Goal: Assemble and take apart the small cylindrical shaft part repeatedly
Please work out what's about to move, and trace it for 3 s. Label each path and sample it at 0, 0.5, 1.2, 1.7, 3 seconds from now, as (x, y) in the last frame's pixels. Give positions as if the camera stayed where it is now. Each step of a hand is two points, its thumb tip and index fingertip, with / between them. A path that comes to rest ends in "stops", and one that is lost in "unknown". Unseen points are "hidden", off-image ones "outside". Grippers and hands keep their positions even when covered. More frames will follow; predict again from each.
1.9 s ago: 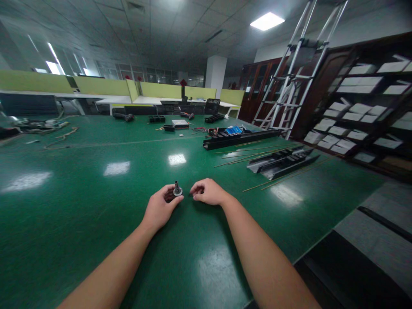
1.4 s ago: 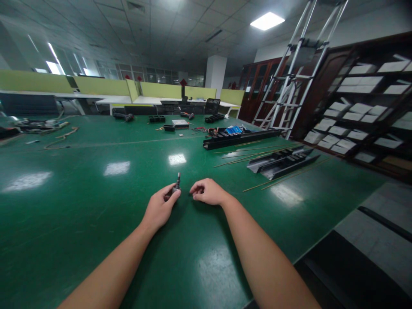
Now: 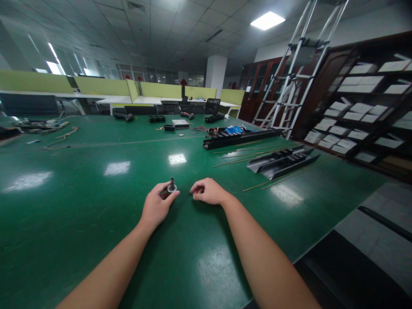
small metal cylindrical shaft part: (172, 188) (177, 194) stops
left hand: (178, 191)/(175, 183) (177, 197)/(179, 188) stops
right hand: (195, 198)/(191, 194) (183, 206)/(180, 189) (183, 199)/(181, 195) (186, 198)/(183, 195) (190, 196)/(187, 194)

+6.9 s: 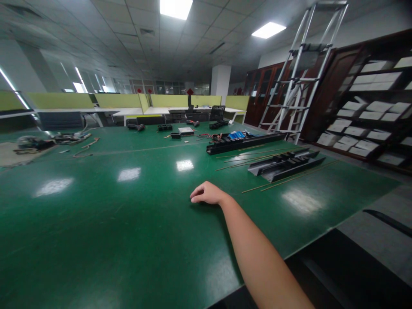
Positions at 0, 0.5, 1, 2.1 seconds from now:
right hand: (192, 202)/(191, 199) (193, 203)/(191, 199) (192, 202)/(190, 197) (179, 202)/(176, 196)

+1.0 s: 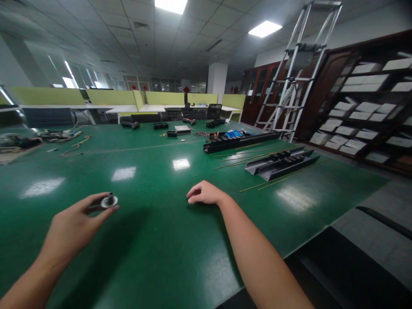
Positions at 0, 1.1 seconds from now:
right hand: (190, 203)/(187, 198) (176, 203)/(173, 197)

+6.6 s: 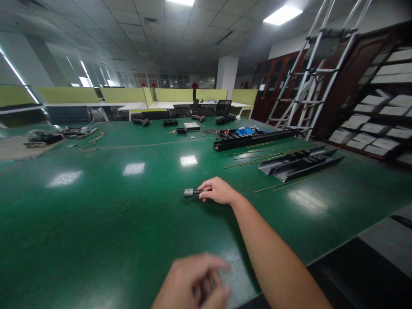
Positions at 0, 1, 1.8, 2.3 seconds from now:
left hand: (220, 271)/(218, 253) (187, 197)/(185, 189) (187, 196)/(185, 188) (188, 197)/(190, 186)

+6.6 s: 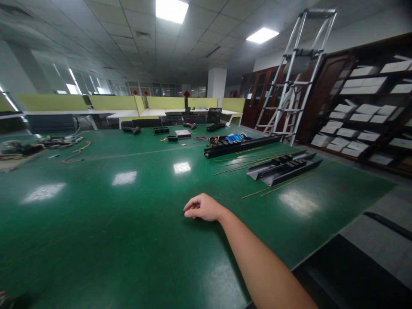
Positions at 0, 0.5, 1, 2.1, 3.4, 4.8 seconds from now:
small metal cylindrical shaft part: hidden (164, 202) (169, 212) stops

